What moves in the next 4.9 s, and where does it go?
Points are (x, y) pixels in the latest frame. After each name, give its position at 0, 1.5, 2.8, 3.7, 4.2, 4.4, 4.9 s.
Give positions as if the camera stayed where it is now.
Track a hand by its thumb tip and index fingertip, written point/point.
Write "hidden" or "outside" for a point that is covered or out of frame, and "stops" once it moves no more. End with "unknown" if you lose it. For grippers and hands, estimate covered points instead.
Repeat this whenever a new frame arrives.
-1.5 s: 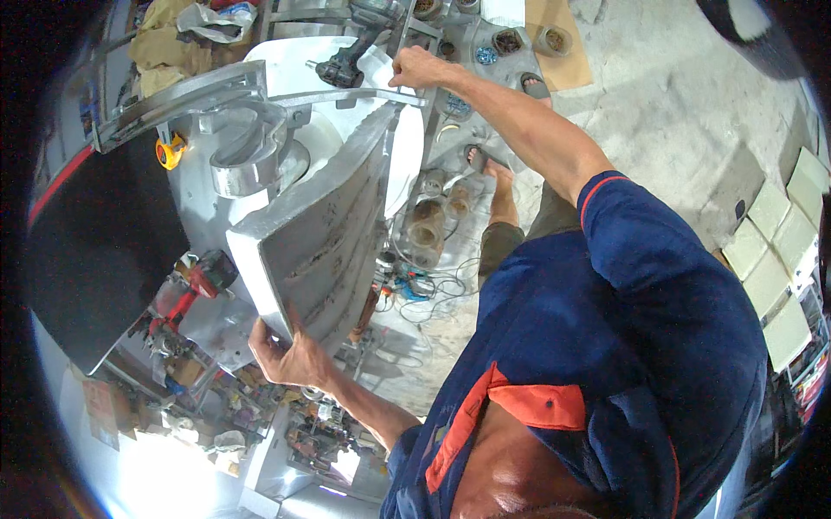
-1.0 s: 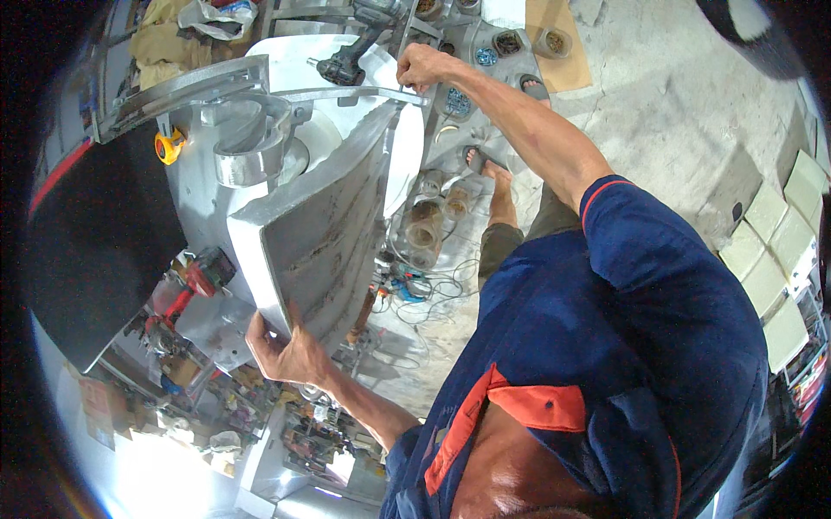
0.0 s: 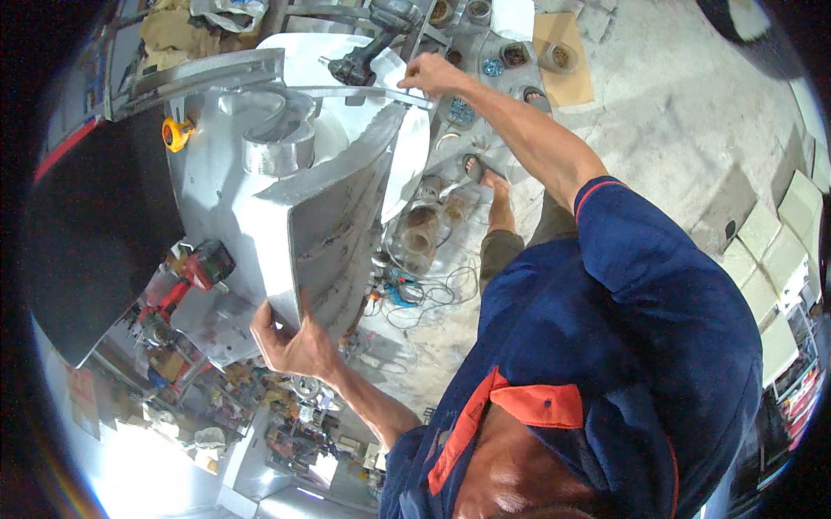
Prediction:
ribbed silver metal footrest plate: (331, 223) (331, 229) (314, 248) (325, 221) (350, 216) (354, 217) (362, 212)
black cordless impact wrench: (367, 54) (367, 54) (367, 54) (397, 26) (485, 12) (485, 22) (476, 28)
left hand: (301, 290)/(273, 301) (310, 295)/(281, 297) (303, 263)/(266, 265) (311, 288)/(279, 282) (325, 300)/(289, 290) (329, 302)/(293, 291) (341, 301)/(306, 293)
right hand: (403, 83)/(411, 82) (402, 86)/(420, 88) outside (417, 35)/(383, 15) (478, 36)/(472, 37) (480, 42)/(474, 41) (469, 39)/(467, 49)

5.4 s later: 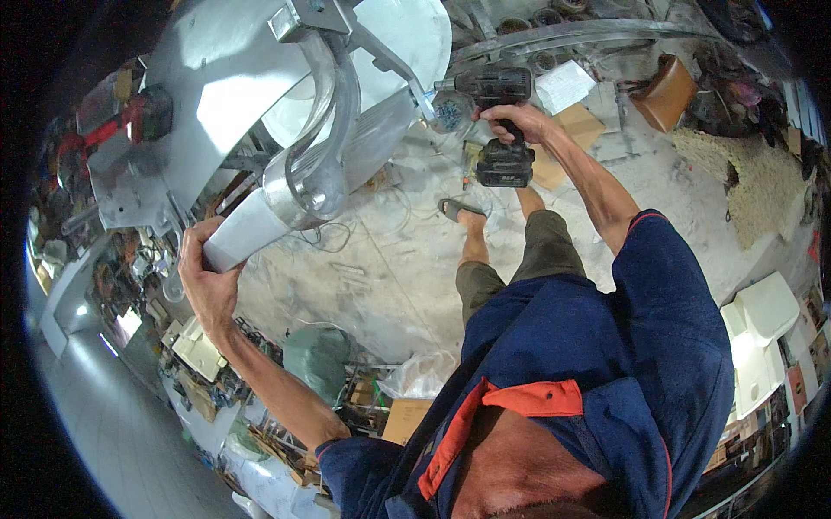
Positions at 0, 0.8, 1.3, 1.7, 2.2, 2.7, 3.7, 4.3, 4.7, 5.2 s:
ribbed silver metal footrest plate: (318, 184) (323, 193) (330, 198) (335, 207) (365, 217) (381, 200) stops
black cordless impact wrench: (500, 117) (495, 102) (492, 104) (495, 92) (497, 110) (442, 82) (394, 61) (392, 63) (393, 63) (398, 58)
left hand: (246, 248)/(222, 225) (249, 260)/(231, 244) (256, 272)/(242, 259) (279, 285)/(264, 275) (383, 309)/(374, 290) (411, 284)/(406, 273) (385, 293)/(388, 277) stops
right hand: (485, 112)/(475, 119) (476, 104)/(478, 112) (471, 107)/(492, 112) (483, 101)/(483, 102) (483, 120)/(481, 106) (440, 92)/(444, 78) (409, 68)/(421, 41) (415, 67)/(422, 40) (415, 63)/(419, 42) (421, 61)/(429, 51)

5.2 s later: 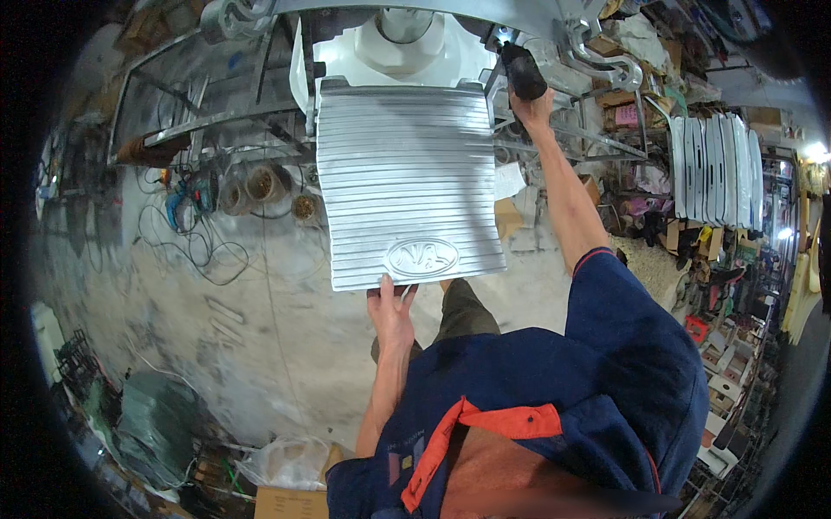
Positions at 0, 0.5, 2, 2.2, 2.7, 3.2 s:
black cordless impact wrench: (523, 75) (513, 83) (540, 64) (538, 65) (536, 62) (534, 59)
left hand: (387, 276)/(385, 268) (424, 243)/(423, 239) (512, 36)/(513, 33) (506, 39)/(509, 38) (447, 279)/(454, 288) (414, 265)/(424, 261)
right hand: (512, 90)/(519, 87) (506, 100)/(515, 85) (530, 75)/(529, 64) (526, 80)/(532, 68) (527, 81)/(538, 72) (525, 72)/(534, 67)

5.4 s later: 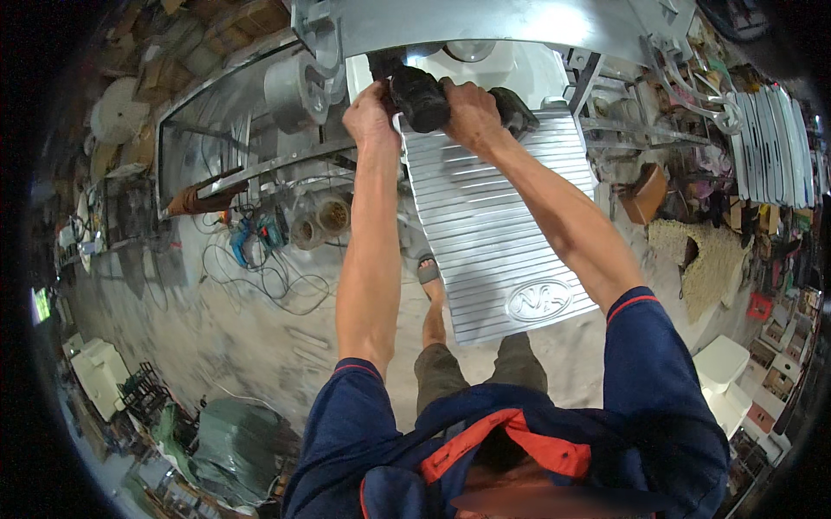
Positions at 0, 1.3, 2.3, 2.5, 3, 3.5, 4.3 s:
black cordless impact wrench: (448, 104) (438, 101) (437, 85) (438, 85) (442, 81) (442, 77) (644, 2)
left hand: (369, 81)/(377, 79) (371, 67)/(377, 61) (351, 40)/(370, 33) (355, 41)/(371, 32) (367, 67)/(377, 56) (365, 61)/(382, 52) (455, 264)/(427, 242)
right hand: (438, 112)/(445, 90) (430, 112)/(442, 92) (425, 92)/(445, 73) (427, 97)/(446, 76) (446, 89)/(449, 87) (446, 87)/(446, 86) outside

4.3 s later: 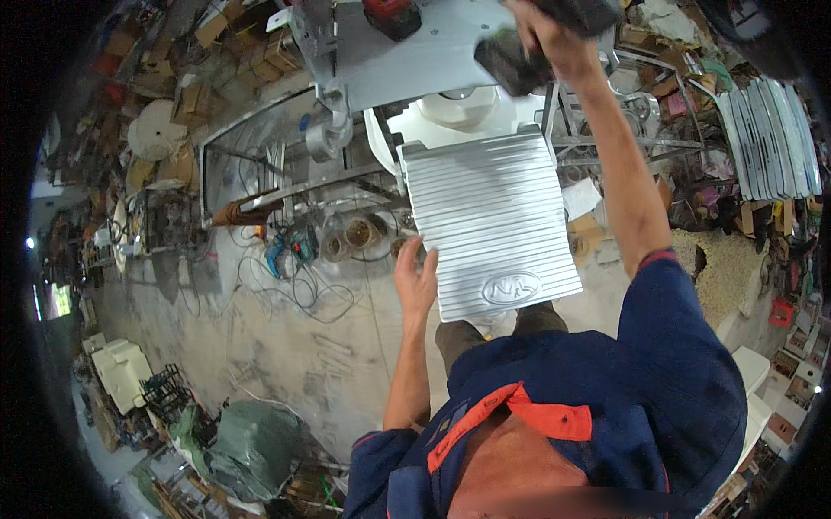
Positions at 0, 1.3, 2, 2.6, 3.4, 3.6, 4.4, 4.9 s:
ribbed silver metal footrest plate: (490, 223) (483, 221) (495, 222) (492, 220) (500, 222) (505, 217) (499, 219) (503, 169)
black cordless impact wrench: (539, 39) hidden hidden hidden hidden hidden outside outside
left hand: (436, 254)/(418, 239) (433, 309)/(435, 298) (428, 293)/(436, 276) (450, 307)/(459, 295) (450, 302)/(448, 293) (458, 305)/(452, 292) (457, 310)/(453, 297) (428, 210)/(392, 192)
right hand: (508, 16)/(501, 21) (579, 256)/(581, 240) (579, 279)/(583, 252) (573, 289)/(580, 260) (582, 281)/(580, 283) (588, 280)/(585, 281) (589, 278)/(583, 286) (616, 157)/(617, 176)

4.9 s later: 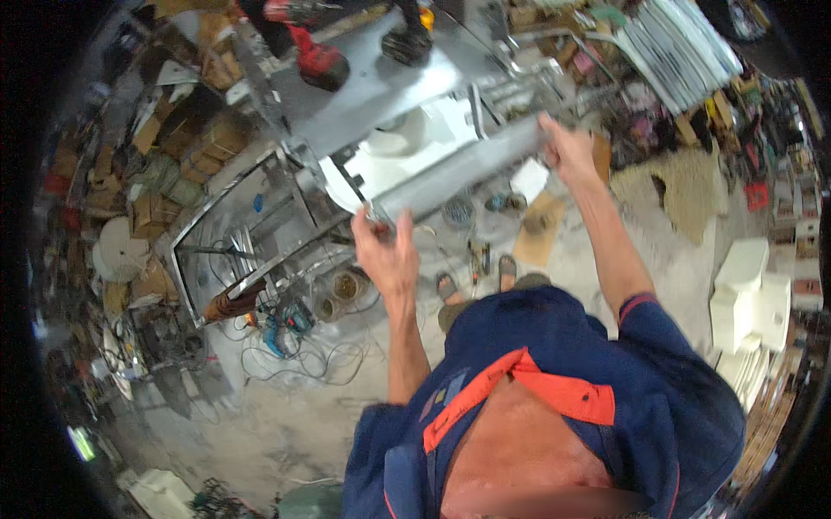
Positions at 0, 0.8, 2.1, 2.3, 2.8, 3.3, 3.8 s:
ribbed silver metal footrest plate: (457, 169) (421, 128) hidden hidden hidden hidden hidden
left hand: (413, 214)/(377, 213) (345, 105)/(304, 115) (454, 196)/(450, 195) (452, 198)/(447, 196) (450, 195)/(449, 193) (517, 228)/(520, 223) (462, 190)/(460, 189)
right hand: (543, 119)/(550, 134) (558, 256)/(557, 259) (518, 269)/(516, 265) (517, 262)/(516, 259) (518, 259)/(516, 255) (531, 232)/(522, 235) (524, 236)/(523, 244)

